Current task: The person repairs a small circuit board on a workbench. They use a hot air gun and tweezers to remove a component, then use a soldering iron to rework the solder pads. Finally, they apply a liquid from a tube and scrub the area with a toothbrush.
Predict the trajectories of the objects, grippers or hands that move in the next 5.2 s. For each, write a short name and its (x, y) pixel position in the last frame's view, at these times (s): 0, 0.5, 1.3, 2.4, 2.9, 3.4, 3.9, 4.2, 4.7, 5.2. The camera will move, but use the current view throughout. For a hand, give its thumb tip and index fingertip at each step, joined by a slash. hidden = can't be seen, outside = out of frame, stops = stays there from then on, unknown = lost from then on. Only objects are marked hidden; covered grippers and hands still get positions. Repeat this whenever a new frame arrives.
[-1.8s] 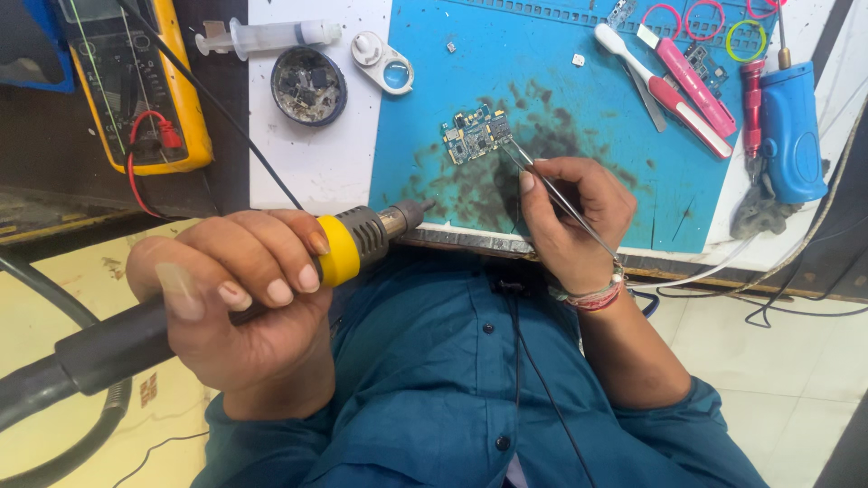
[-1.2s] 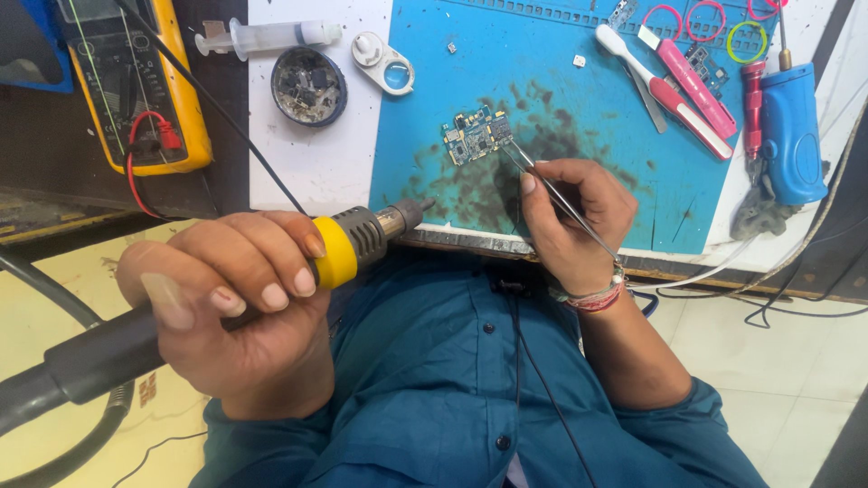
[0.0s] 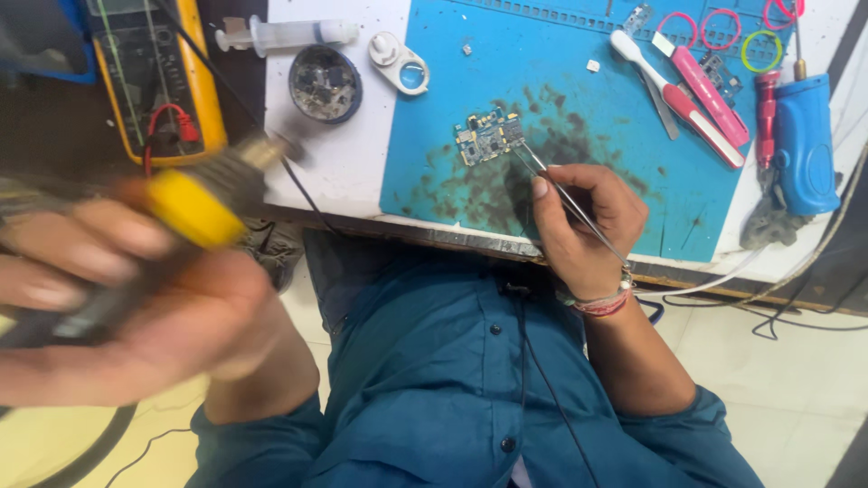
black and yellow hot air gun: (142, 255) (6, 82) hidden hidden hidden hidden hidden hidden hidden hidden
metal tweezers: (572, 205) (576, 206) (573, 203) (586, 194) (617, 199) (603, 191) (597, 191) (594, 193) stops
clear plastic syringe: (287, 35) (287, 35) (287, 35) (241, 12) (456, 140) (466, 145) stops
left hand: (7, 352)/(96, 287) outside/(21, 84) (363, 115)/(342, 62) (248, 73)/(234, 10) (460, 155)/(448, 121) (462, 159)/(457, 128) stops
right hand: (542, 177)/(554, 173) (544, 177)/(556, 173) (545, 176)/(557, 172) (562, 174)/(576, 164) (586, 193)/(603, 167) (568, 185)/(580, 161) (565, 187)/(578, 162) (564, 188)/(576, 166) stops

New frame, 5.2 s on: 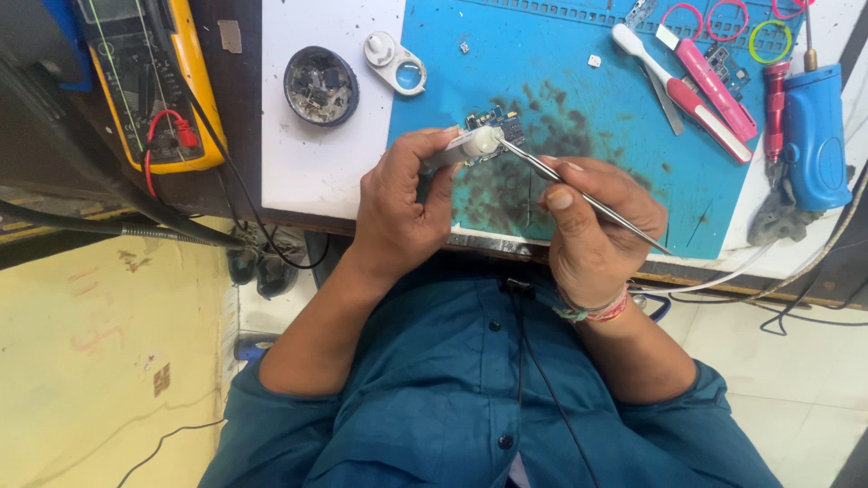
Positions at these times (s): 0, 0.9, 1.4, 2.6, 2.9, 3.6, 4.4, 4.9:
metal tweezers: (586, 197) (576, 197) (567, 205) (568, 207) (562, 204) (593, 159) (597, 99) (597, 99)
clear plastic syringe: (458, 150) (416, 4) stops
left hand: (456, 162)/(447, 134) (480, 160)/(481, 98) (487, 176)/(481, 140) (487, 172)/(482, 139) (486, 174)/(481, 137) (484, 174)/(474, 129) (481, 169)/(460, 110) (485, 211)/(490, 141)
right hand: (558, 194)/(571, 170) (550, 184)/(558, 167) (541, 187)/(545, 175) (543, 186)/(547, 176) (540, 187)/(544, 178) (565, 164)/(586, 136) (421, 161)/(404, 116) unknown

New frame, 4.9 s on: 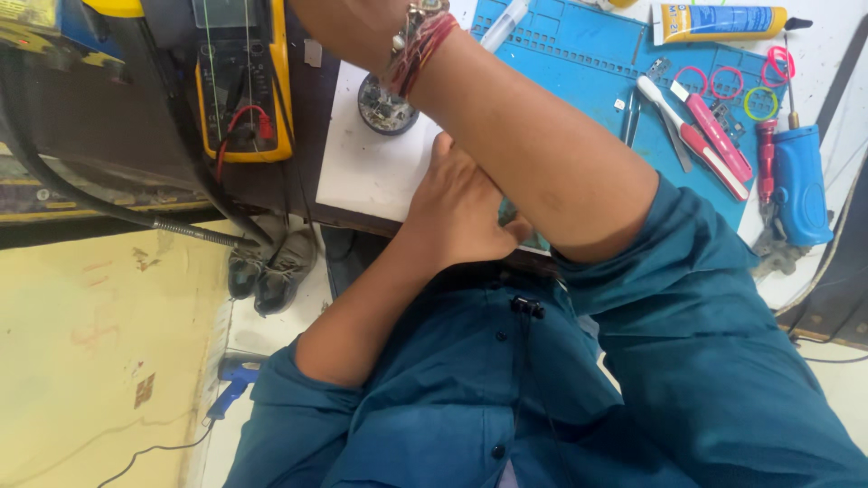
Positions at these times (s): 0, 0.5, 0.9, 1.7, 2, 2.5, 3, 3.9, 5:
small circuit board: hidden (525, 163) (525, 163) (537, 180) stops
black soldering iron: hidden hidden (750, 185) (634, 233) (631, 235) (623, 249) (618, 250) (618, 252) (593, 220)
left hand: (520, 230)/(531, 168) (544, 256)/(556, 218) (516, 265)/(550, 218) (526, 213)/(537, 137) (529, 215)/(523, 154) (531, 215)/(515, 165) (532, 216)/(514, 167) (532, 217)/(514, 169) (517, 205)/(521, 140)

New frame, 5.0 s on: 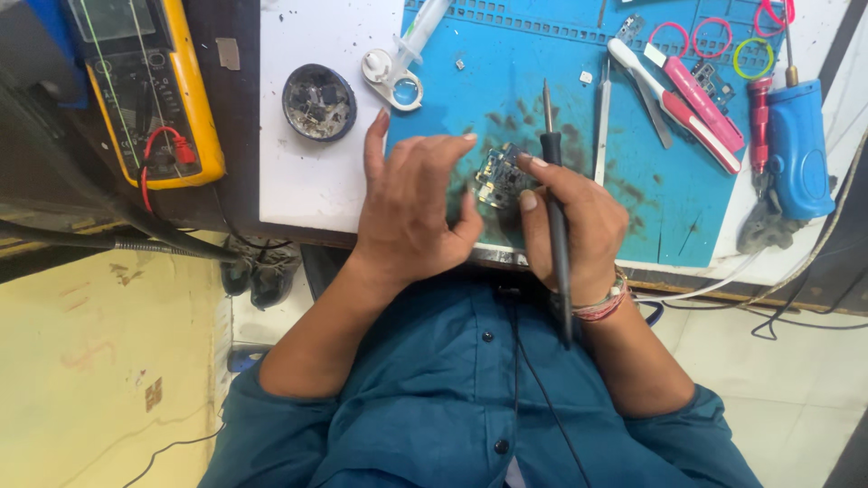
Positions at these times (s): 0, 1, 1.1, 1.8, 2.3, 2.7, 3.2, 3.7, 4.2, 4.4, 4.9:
small circuit board: (499, 176) (485, 147) stops
black soldering iron: (557, 217) (581, 258) (581, 258) (580, 256) (580, 256) (581, 256) (582, 257) (578, 257) (573, 259) (565, 262) (557, 267)
left hand: (478, 200)/(470, 132) (486, 192)/(476, 167) (486, 191)/(478, 168) (486, 189)/(476, 168) (486, 187)/(477, 169) (488, 187)/(479, 165) stops
right hand: (531, 188)/(538, 157) (540, 213)/(557, 211) (540, 213)/(557, 211) (537, 214)/(553, 212) (537, 214)/(554, 212) (539, 212)/(555, 210) (539, 212)/(555, 209) (534, 215)/(552, 212) (531, 217)/(549, 214) (527, 220)/(545, 217) (521, 224)/(537, 219)

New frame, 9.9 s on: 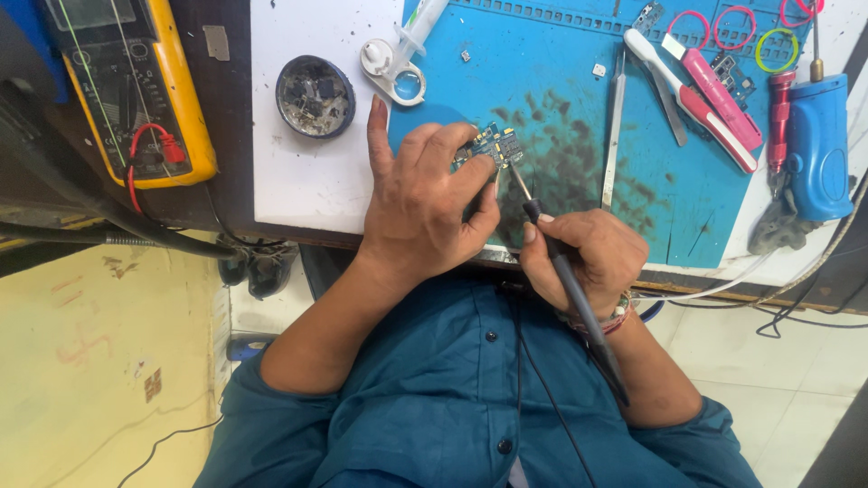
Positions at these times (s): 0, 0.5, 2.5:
small circuit board: (491, 148) (491, 147) (363, 107)
left hand: (495, 190)/(487, 166) (495, 188)/(486, 165) (375, 267)/(337, 210)
right hand: (532, 224)/(549, 222) (540, 224)/(558, 221) (294, 70)/(298, 36)

